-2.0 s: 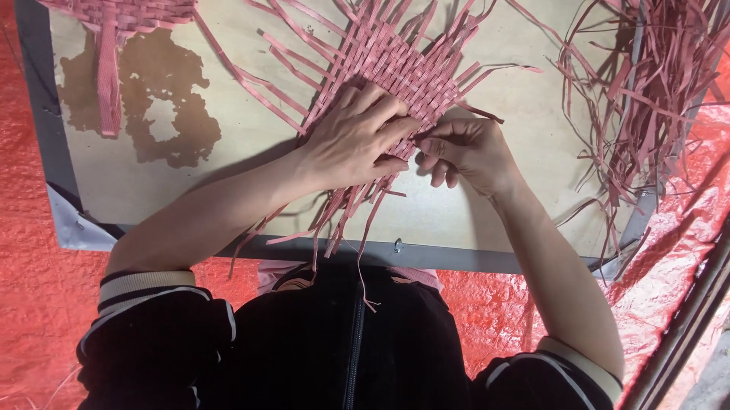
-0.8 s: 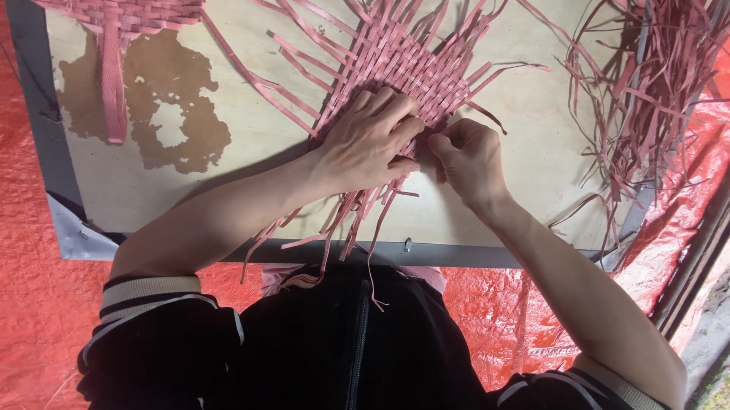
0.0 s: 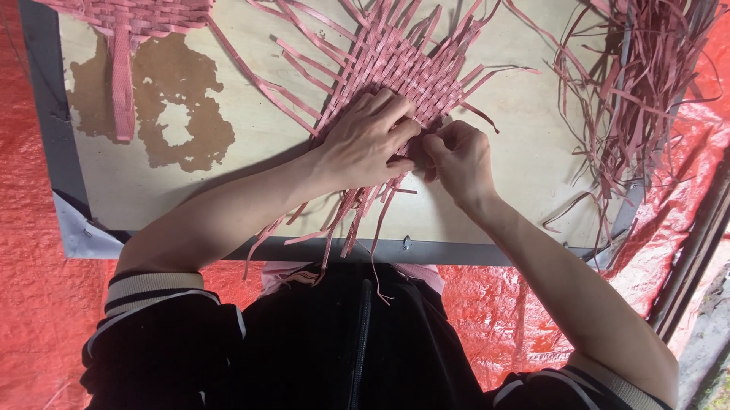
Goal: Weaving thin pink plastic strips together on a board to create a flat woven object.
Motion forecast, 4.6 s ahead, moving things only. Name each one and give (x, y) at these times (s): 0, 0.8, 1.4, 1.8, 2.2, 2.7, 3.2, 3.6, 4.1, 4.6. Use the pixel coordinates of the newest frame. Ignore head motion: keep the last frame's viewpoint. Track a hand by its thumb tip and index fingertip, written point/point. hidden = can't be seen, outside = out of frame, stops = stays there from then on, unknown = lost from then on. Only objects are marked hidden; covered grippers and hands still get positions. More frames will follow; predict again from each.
left hand: (406, 160)/(410, 135) (409, 163)/(407, 138) (406, 161)/(408, 141) (409, 161)/(406, 141) (411, 160)/(408, 139) (411, 161)/(416, 133) (412, 164)/(412, 136) (409, 137)/(408, 135) (409, 126)/(402, 129) (414, 135)/(403, 136)

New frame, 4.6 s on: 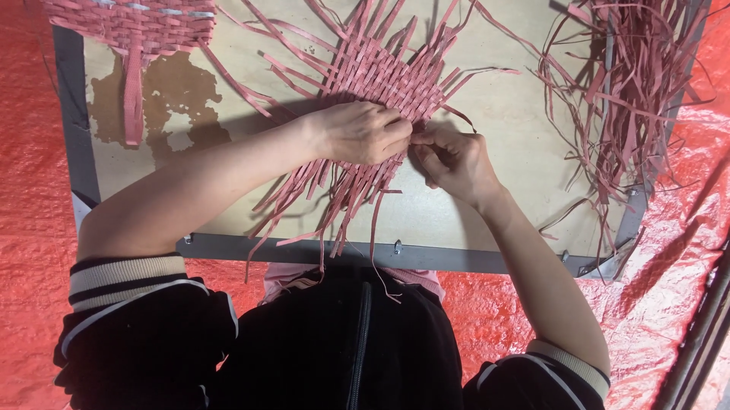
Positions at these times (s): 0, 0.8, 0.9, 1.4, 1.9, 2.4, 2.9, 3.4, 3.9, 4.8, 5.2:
left hand: (401, 139)/(391, 141) (393, 132)/(388, 137) (390, 132)/(388, 136) (385, 130)/(389, 135) (386, 131)/(386, 136) (389, 130)/(389, 135) (390, 132)/(388, 136) (390, 130)/(392, 133) (393, 140)/(394, 137) stops
right hand: (420, 146)/(413, 143) (409, 140)/(408, 135) (405, 142)/(407, 137) (401, 153)/(396, 150) (405, 152)/(403, 150) (399, 149)/(397, 149) (397, 155)/(399, 153) (386, 170)/(396, 156) (386, 169)/(396, 163) (387, 170)/(400, 169) (388, 167)/(401, 166)

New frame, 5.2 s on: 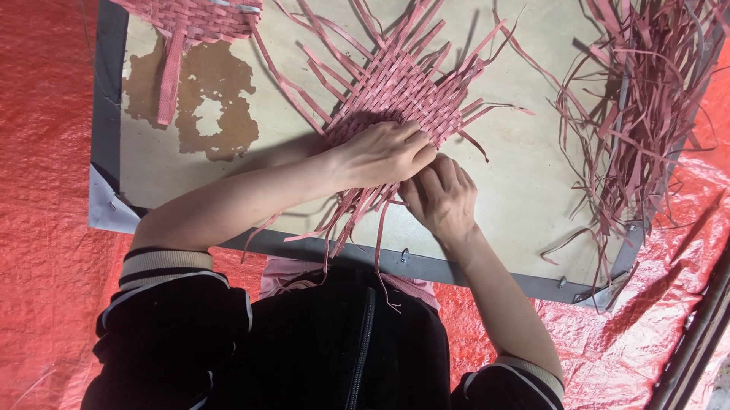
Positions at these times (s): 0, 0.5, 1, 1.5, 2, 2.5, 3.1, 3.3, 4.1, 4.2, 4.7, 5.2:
left hand: (418, 152)/(417, 152) (412, 148)/(412, 151) (405, 143)/(404, 149) (399, 133)/(408, 132) (396, 136)/(406, 146) (394, 135)/(406, 146) (393, 121)/(405, 129) (393, 137)/(400, 134) (391, 159)/(394, 142) stops
right hand: (407, 176)/(419, 176) (404, 174)/(414, 169) (429, 164)/(422, 151) (406, 156)/(408, 141) (422, 157)/(423, 152) (419, 157)/(419, 150) (398, 147)/(401, 150) (406, 141)/(410, 148) (420, 135)/(422, 140) (423, 135)/(426, 138) (410, 136)/(423, 133) (416, 144)/(417, 143)

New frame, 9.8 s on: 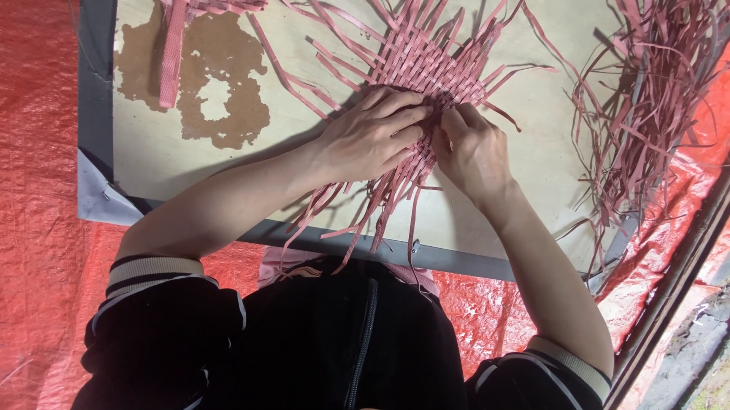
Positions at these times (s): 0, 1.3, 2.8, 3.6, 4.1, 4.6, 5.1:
left hand: (409, 147)/(416, 133) (409, 147)/(413, 136) (411, 145)/(417, 135) (412, 147)/(417, 135) (411, 147)/(417, 135) (415, 149)/(421, 136) (417, 125)/(433, 118)
right hand: (439, 129)/(447, 131) (443, 130)/(446, 129) (440, 128)/(443, 134) (424, 127)/(436, 126) (441, 127)/(442, 123) (440, 136)/(440, 126) (456, 133)/(459, 136)

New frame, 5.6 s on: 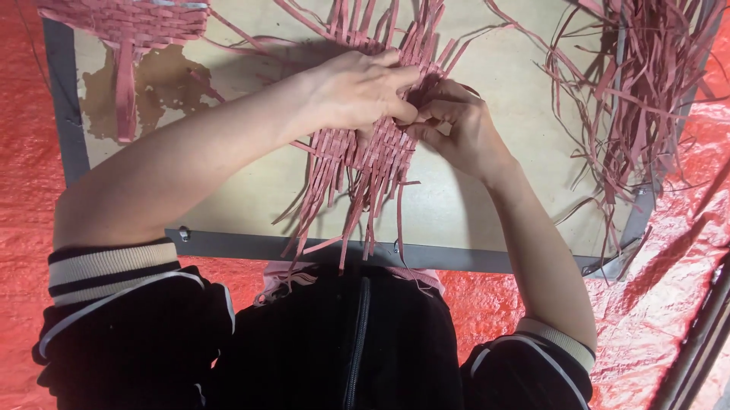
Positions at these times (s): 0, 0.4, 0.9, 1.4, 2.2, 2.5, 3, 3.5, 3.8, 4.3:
partly woven pink strip mat: (374, 102) (373, 102) (384, 106) (396, 109) (400, 108) (403, 109) (406, 106) stops
left hand: (368, 135)/(413, 120) (369, 141)/(401, 121) (381, 134)/(404, 93) (394, 144)/(420, 109) (416, 154)/(404, 112) (414, 155)/(424, 110) (414, 160)/(431, 109) (427, 166)/(439, 107) (424, 165)/(433, 106) (435, 158)/(428, 96)
right hand: (407, 128)/(416, 125) (410, 130)/(413, 121) (439, 104)/(432, 124) (459, 107)/(441, 105) (445, 107)/(447, 114) (443, 108)/(448, 110) (448, 109)/(449, 108) (444, 110)/(446, 105) (449, 112)/(442, 107) (442, 107)/(447, 108)

